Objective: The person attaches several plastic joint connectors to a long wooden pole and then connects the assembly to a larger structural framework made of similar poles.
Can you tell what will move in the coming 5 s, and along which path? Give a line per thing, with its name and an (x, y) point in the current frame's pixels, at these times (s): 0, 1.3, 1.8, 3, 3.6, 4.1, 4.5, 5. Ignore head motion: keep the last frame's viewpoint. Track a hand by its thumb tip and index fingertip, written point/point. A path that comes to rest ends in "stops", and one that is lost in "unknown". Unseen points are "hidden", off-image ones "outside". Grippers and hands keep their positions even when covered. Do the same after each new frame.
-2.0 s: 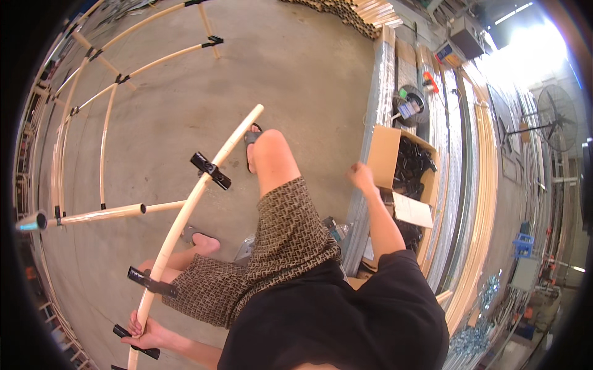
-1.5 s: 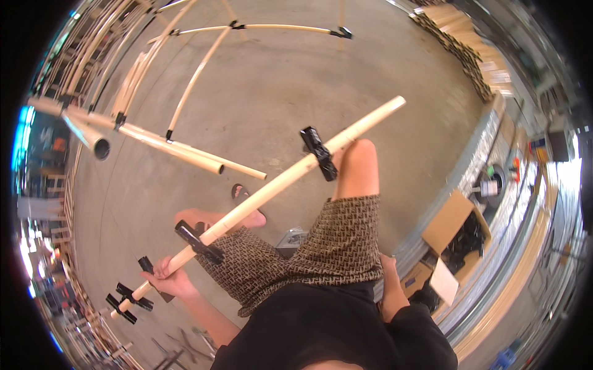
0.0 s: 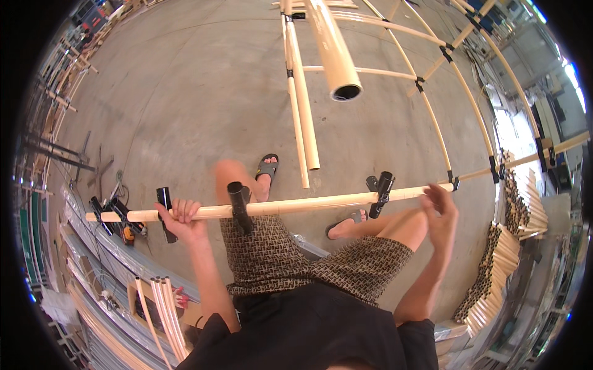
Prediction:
long beige pole with black joint connectors: (259, 209) (261, 199) (251, 196) (225, 176) (242, 176) (238, 185) (226, 188) (223, 192)
left hand: (154, 205)/(174, 219) (169, 205)/(197, 190) (132, 201)/(165, 195) (258, 188)/(275, 190) (325, 188)/(319, 189) (319, 207)/(323, 194) (321, 209)/(332, 191) (328, 228)/(342, 189)
right hand: (419, 204)/(428, 190) (233, 206)/(230, 194) (362, 177)/(381, 169) (312, 210)/(313, 209) (306, 205)/(307, 211) (308, 212)/(311, 217) (309, 209)/(309, 214) (310, 202)/(311, 205)

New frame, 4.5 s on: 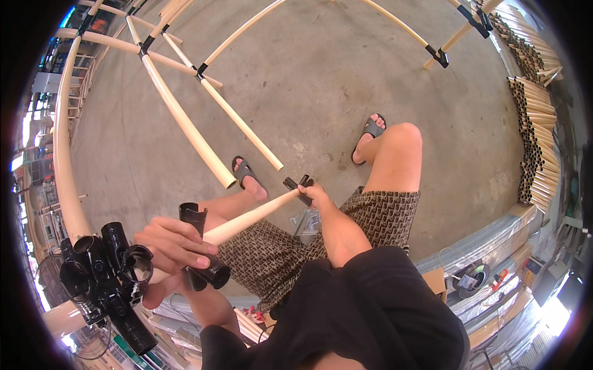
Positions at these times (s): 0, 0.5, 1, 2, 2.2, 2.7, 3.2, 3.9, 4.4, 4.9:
long beige pole with black joint connectors: (181, 253) (180, 259) (189, 261) (181, 245) (181, 234) (194, 237) (194, 267) (188, 261) (185, 252) (179, 211)
left hand: (149, 315)/(176, 270) (158, 325)/(174, 271) (181, 334)/(187, 275) (191, 268)/(209, 242) (197, 250)/(214, 238) (201, 267)/(205, 256) (207, 318)/(213, 285) (195, 304)/(207, 277) (191, 298)/(203, 271) (179, 238)/(191, 239)
right hand: (297, 184)/(302, 185) (294, 176)/(299, 176) (290, 170)/(295, 171) (236, 250)/(237, 212) (224, 224)/(227, 216) (256, 201)/(257, 200) (259, 204)/(264, 207) (259, 197)/(264, 198) (258, 191)/(261, 191) (249, 176)/(259, 183)

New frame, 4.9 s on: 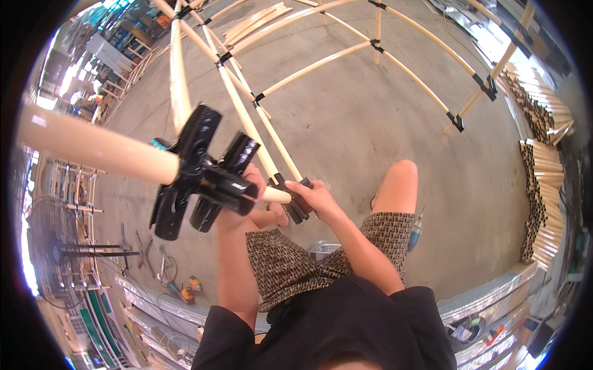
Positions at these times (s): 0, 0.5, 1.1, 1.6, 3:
long beige pole with black joint connectors: (232, 183) (268, 161) (268, 160) (273, 154) (256, 169)
left hand: (247, 179)/(245, 195) (278, 163)/(280, 163) (298, 161)/(284, 130) (296, 164)/(289, 145) (297, 167)/(285, 144)
right hand: (289, 183)/(293, 193) (297, 178)/(299, 186) (290, 183)/(285, 119) (269, 186)/(259, 142) (295, 180)/(263, 174)

